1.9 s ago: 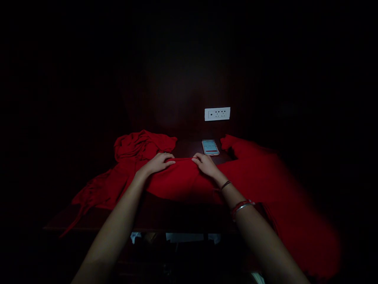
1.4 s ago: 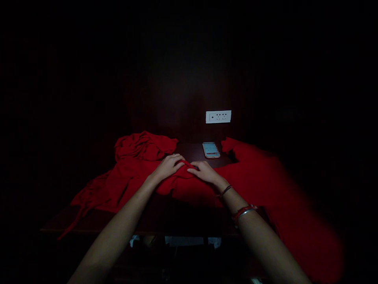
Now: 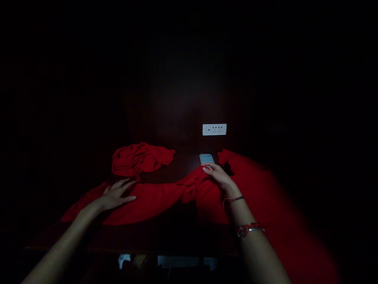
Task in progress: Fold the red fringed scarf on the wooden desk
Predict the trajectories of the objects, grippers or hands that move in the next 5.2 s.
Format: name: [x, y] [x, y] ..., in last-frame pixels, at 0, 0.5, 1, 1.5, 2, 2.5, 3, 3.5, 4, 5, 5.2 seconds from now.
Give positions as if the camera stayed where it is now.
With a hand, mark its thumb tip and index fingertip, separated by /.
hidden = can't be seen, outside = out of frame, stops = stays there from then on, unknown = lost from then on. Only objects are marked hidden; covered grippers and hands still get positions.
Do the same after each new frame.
red fringed scarf: [200, 193] [204, 185] [199, 187] [197, 193] [196, 194] [195, 199] [201, 198] [202, 198] stops
left hand: [136, 196]/[136, 182] [119, 145]/[117, 140] [158, 170]/[160, 163] [142, 155]/[139, 153] [170, 184]/[168, 177] [193, 187]/[192, 178] [195, 190]/[196, 181] [200, 192]/[200, 185] [207, 198]/[209, 187] unknown
right hand: [203, 169]/[201, 166] [207, 162]/[204, 161] [199, 171]/[196, 168] [200, 173]/[203, 166] [201, 186]/[202, 178] [199, 184]/[203, 177] [258, 178]/[263, 173] [269, 176]/[269, 177] [267, 176]/[265, 167] unknown

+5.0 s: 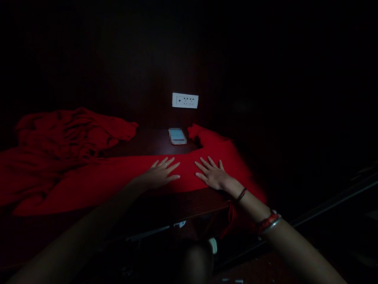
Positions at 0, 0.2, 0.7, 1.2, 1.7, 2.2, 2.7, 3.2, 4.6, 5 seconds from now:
red fringed scarf: [175, 174] [175, 174] [167, 174] [163, 175] [162, 174] [158, 175] [159, 171] [159, 165] [162, 171] [161, 171]

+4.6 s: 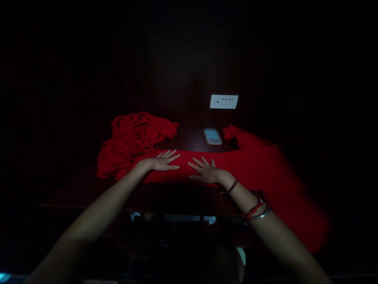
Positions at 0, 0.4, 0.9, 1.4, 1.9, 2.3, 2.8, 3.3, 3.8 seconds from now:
left hand: [179, 168]/[179, 155] [169, 170]/[176, 159] [173, 179]/[177, 164] [168, 172]/[172, 161] [181, 163]/[182, 154] [175, 164]/[177, 155] [166, 172]/[168, 161] unknown
right hand: [188, 177]/[187, 163] [191, 179]/[190, 163] [197, 176]/[199, 161] [202, 172]/[203, 161] [190, 164]/[191, 154] [195, 163]/[196, 153] [202, 170]/[204, 161] [209, 166]/[212, 158] [223, 165]/[227, 158]

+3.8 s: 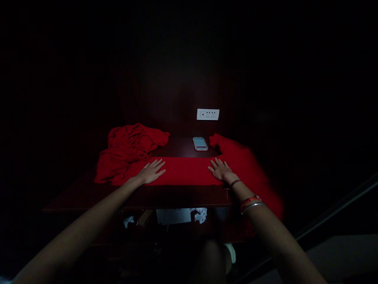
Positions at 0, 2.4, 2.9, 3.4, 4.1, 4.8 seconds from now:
left hand: [165, 171]/[164, 163] [171, 176]/[176, 167] [169, 178]/[174, 167] [185, 181]/[190, 169] [224, 181]/[230, 180] [149, 180]/[167, 177]
right hand: [209, 167]/[212, 161] [253, 158]/[253, 159] [252, 162]/[253, 162] [248, 182]/[244, 175] [251, 178]/[248, 177] [194, 182]/[190, 177]

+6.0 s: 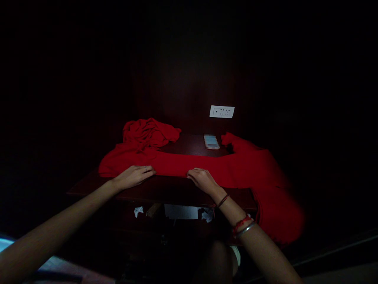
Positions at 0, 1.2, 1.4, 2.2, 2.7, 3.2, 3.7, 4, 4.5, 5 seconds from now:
left hand: [147, 174]/[155, 174] [141, 173]/[144, 175] [141, 176]/[145, 177] [142, 172]/[146, 170] [121, 161]/[129, 157] [107, 135]/[110, 134] [147, 156]/[147, 152] [173, 171]/[177, 161] [171, 172]/[174, 170] [162, 169]/[164, 169]
right hand: [188, 177]/[188, 178] [190, 173]/[190, 175] [186, 178]/[183, 176] [182, 176]/[182, 176] [186, 170]/[185, 171] [189, 166]/[188, 168] [189, 167]/[188, 169] [189, 168]/[188, 169] [188, 169]/[188, 170] [182, 177]/[184, 174]

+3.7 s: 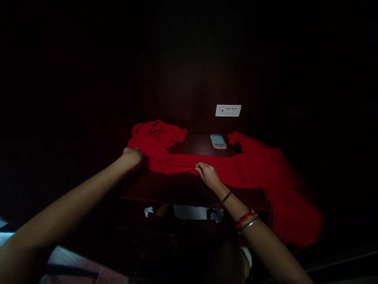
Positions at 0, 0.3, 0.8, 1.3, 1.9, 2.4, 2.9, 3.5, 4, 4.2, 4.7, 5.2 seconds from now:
left hand: [155, 157]/[155, 153] [181, 172]/[185, 161] [179, 172]/[182, 170] [170, 169]/[172, 170] [166, 168]/[168, 169] [155, 164]/[160, 167] unknown
right hand: [196, 168]/[196, 169] [196, 168]/[195, 169] [195, 169]/[196, 171] [190, 177]/[192, 174] [193, 174]/[195, 175] [194, 171]/[196, 173] [195, 171]/[197, 172] [195, 171]/[197, 172] [188, 177]/[188, 175] [187, 178]/[189, 180] [187, 181]/[188, 181] [194, 185]/[191, 184]

